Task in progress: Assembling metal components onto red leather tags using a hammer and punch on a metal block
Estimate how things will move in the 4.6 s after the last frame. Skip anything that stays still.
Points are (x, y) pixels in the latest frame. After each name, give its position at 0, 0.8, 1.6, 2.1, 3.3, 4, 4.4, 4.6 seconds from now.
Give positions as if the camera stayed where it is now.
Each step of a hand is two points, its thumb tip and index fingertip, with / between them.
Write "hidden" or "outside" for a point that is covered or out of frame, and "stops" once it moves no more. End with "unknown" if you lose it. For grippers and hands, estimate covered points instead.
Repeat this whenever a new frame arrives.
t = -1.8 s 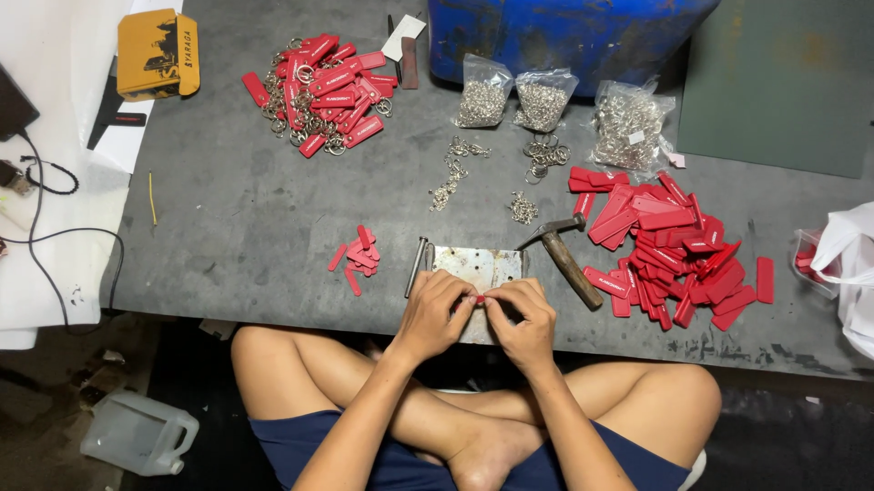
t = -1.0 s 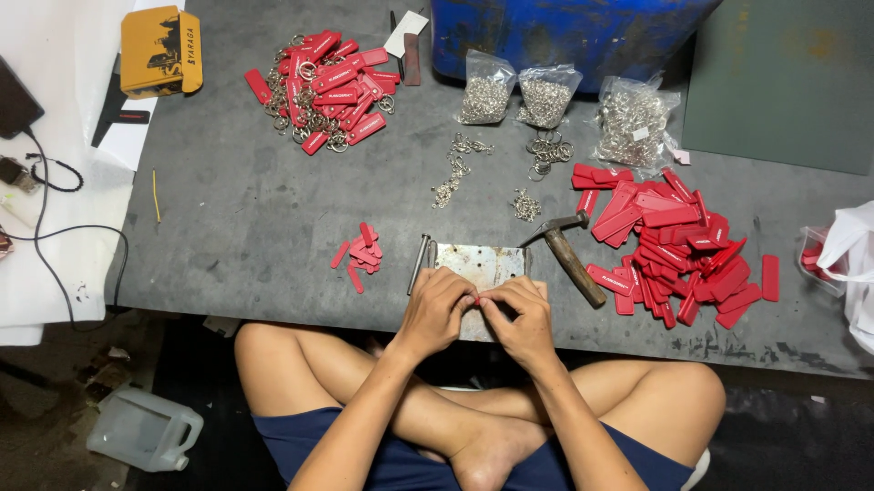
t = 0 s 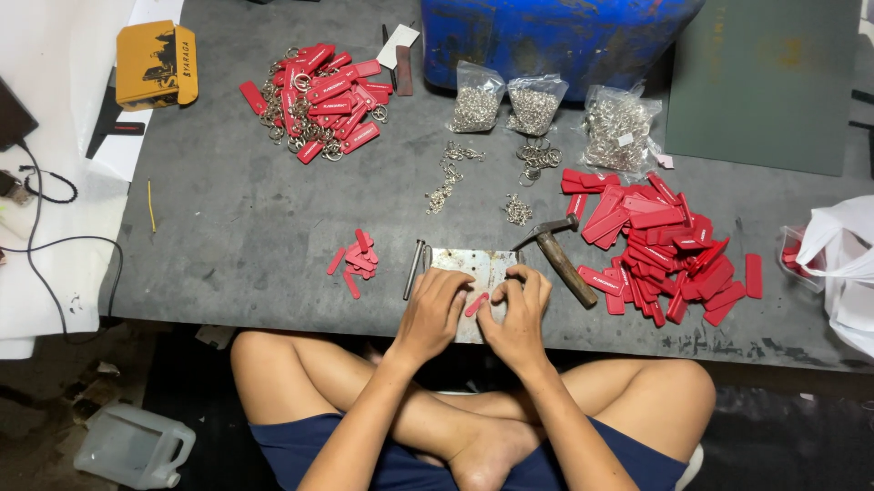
red leather tag: (599, 281) (599, 281) (524, 291) (426, 310) (458, 320) (459, 318) (446, 303) (447, 288)
small red leather strip: (477, 304) (477, 304) (477, 304) (476, 306) (481, 305) (478, 308) (469, 287) (468, 271)
left hand: (465, 289)/(475, 280) (455, 297)/(465, 295) (492, 317)/(499, 300) (426, 310)/(436, 303) (462, 322)/(475, 312) (462, 323)/(477, 313) (451, 309)/(464, 298) (451, 294)/(459, 283)
right hand: (482, 299)/(498, 303) (529, 294)/(527, 290) (529, 315)/(534, 303) (473, 313)/(484, 298) (479, 308)/(482, 298) (483, 308)/(485, 296) (498, 277)/(498, 268) (491, 245)/(487, 236)

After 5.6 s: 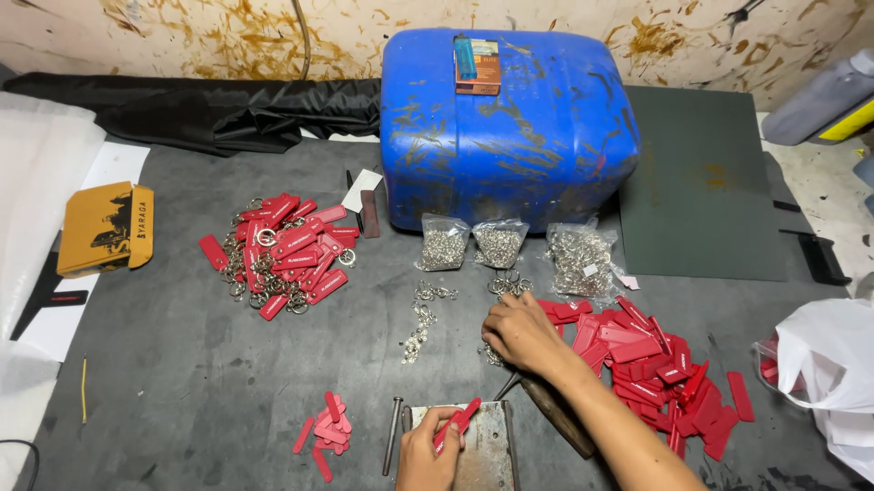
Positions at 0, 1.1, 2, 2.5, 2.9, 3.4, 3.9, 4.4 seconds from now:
red leather tag: (452, 428) (455, 483) (464, 480) (465, 480) (455, 481) (420, 469) (426, 455) (451, 434)
small red leather strip: (471, 408) (477, 461) (479, 461) (479, 462) (474, 461) (440, 442) (444, 431) (471, 411)
left hand: (450, 432)/(459, 417) (464, 487)/(466, 471) outside/(463, 470) (460, 485)/(473, 480) (456, 485)/(468, 486) (423, 469)/(436, 462) (425, 460)/(436, 455) (450, 434)/(458, 429)
right hand: (489, 335)/(491, 333) (471, 477)/(475, 473) (481, 464)/(480, 425) (487, 463)/(477, 460) (487, 460)/(475, 459) (465, 409)/(461, 398) (457, 327)/(458, 322) (513, 301)/(505, 286)

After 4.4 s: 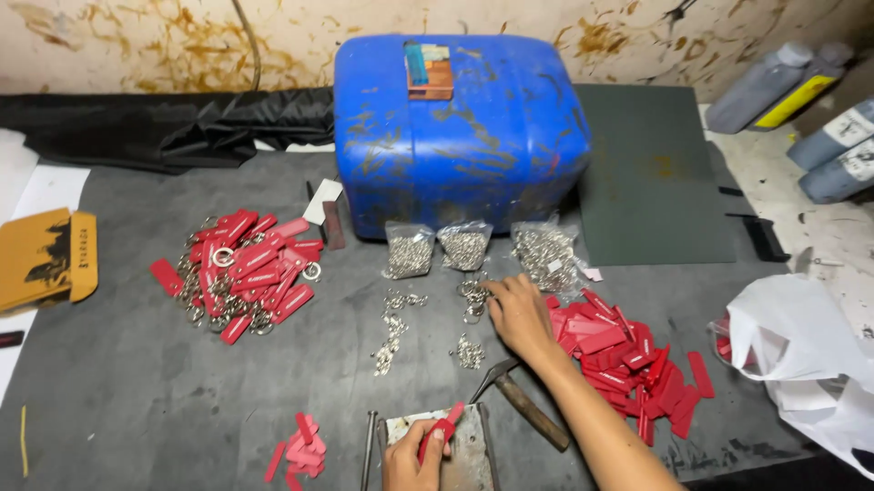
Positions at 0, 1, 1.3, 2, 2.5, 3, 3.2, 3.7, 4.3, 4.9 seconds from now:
red leather tag: (436, 438) (441, 475) (434, 482) (399, 454) (401, 451) (434, 480) (441, 484) outside outside outside
small red leather strip: (455, 413) (463, 449) (451, 456) (416, 424) (417, 421) (454, 457) (463, 455) (463, 468) outside outside
metal key ring with chain: hidden hidden hidden (410, 305) (425, 323) (466, 430) (470, 454) (469, 478) (463, 483) outside
left hand: (435, 438)/(443, 432) (445, 475)/(459, 477) (432, 486)/(445, 486) (399, 453)/(411, 450) (401, 451)/(414, 446) (433, 483)/(445, 484) outside/(453, 488) outside outside outside
right hand: (491, 301)/(482, 286) (466, 461)/(454, 460) (474, 441)/(462, 434) (408, 315)/(415, 311) (429, 331)/(430, 310) (479, 432)/(473, 415) (479, 445)/(472, 429) (475, 471)/(457, 464) outside outside/(452, 485)

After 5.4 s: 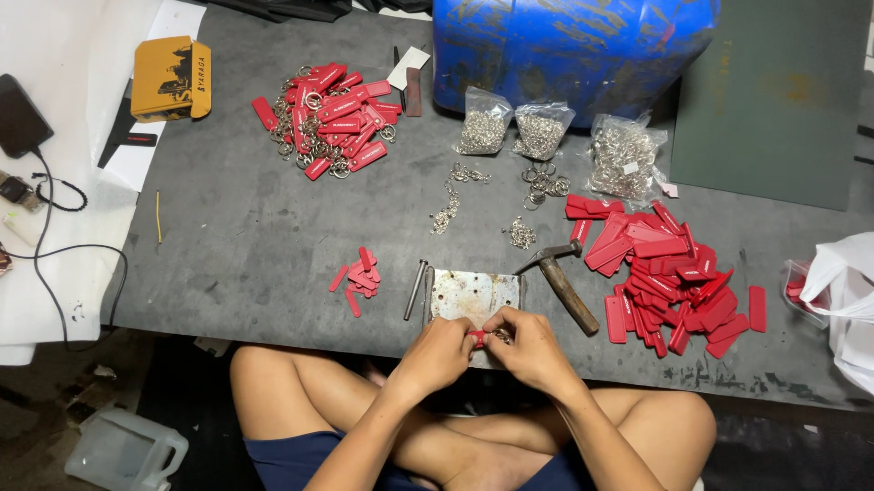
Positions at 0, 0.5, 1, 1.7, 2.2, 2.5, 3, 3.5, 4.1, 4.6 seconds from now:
left hand: (470, 336)/(467, 349) (467, 330)/(454, 328) (467, 329)/(454, 334) (470, 332)/(455, 337) (468, 335)/(455, 341) (466, 331)/(453, 336) (467, 329)/(454, 336) (466, 328)/(453, 335) (467, 326)/(454, 332) (468, 325)/(457, 328)
right hand: (490, 343)/(488, 334) (485, 329)/(488, 327) (487, 329)/(501, 318) (449, 238)/(445, 236) (448, 238)/(451, 233) (450, 238)/(455, 232) (477, 297)/(475, 296) (478, 323)/(481, 324) (476, 329)/(485, 327) (489, 326)/(498, 325)

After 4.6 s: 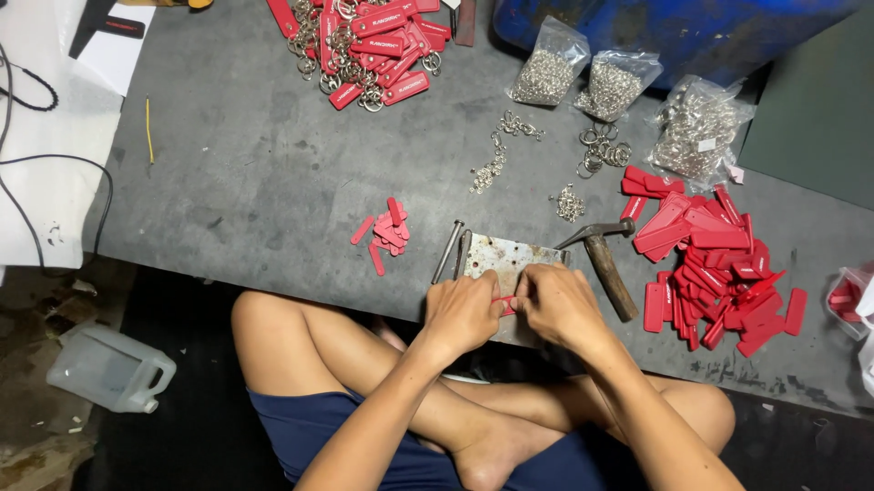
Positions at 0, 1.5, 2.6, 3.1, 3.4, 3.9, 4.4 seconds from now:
wooden-handled hammer: (606, 267) (606, 267) (606, 267) (606, 267) (606, 267) (606, 267) (634, 262)
steel punch rod: (447, 251) (447, 251) (524, 298) (515, 294) (532, 306) stops
left hand: (500, 301)/(486, 302) (446, 260)/(438, 246) (517, 305)/(528, 305) (513, 299)/(518, 303) (517, 302)/(538, 303) (518, 300)/(534, 306) (523, 299)/(532, 308)
right hand: (518, 301)/(527, 301) (521, 310)/(524, 294) (517, 310)/(521, 296) (515, 310)/(519, 295) (519, 309)/(523, 294) (521, 312)/(525, 293) (625, 274)/(639, 270)

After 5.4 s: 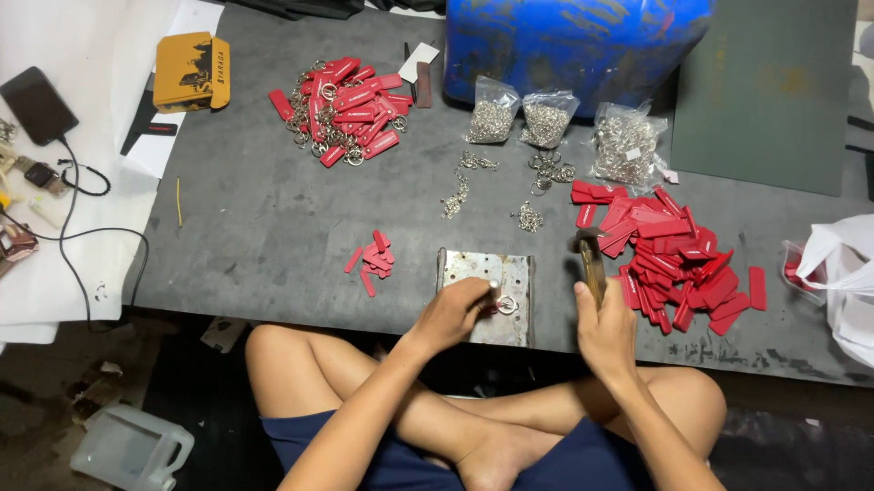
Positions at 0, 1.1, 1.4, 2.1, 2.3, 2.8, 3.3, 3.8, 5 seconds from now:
small red leather strip: hidden (493, 310) (492, 313) (492, 307) (492, 306) (494, 313) (494, 315) (494, 316) (478, 289)
wooden-handled hammer: (594, 276) (573, 270) stops
steel punch rod: (493, 288) (421, 274) stops
metal key ring with chain: (505, 304) (507, 305) (503, 303) (498, 299) (497, 299) (499, 306) (500, 305) (500, 307) (472, 277)
left hand: (490, 299)/(492, 300) (488, 315)/(492, 314) (485, 313)/(495, 330) (485, 310)/(499, 313) (483, 310)/(498, 314) (484, 316)/(497, 319) (486, 318)/(497, 318) (488, 317)/(496, 324) (473, 303)/(470, 276)
right hand: (580, 288)/(589, 292) (502, 316)/(500, 295) (500, 313)/(497, 296) (504, 298)/(499, 291) (502, 304)/(496, 298) (505, 304)/(497, 304) (508, 306)/(499, 300) (509, 305)/(499, 307) (483, 318)/(477, 306)

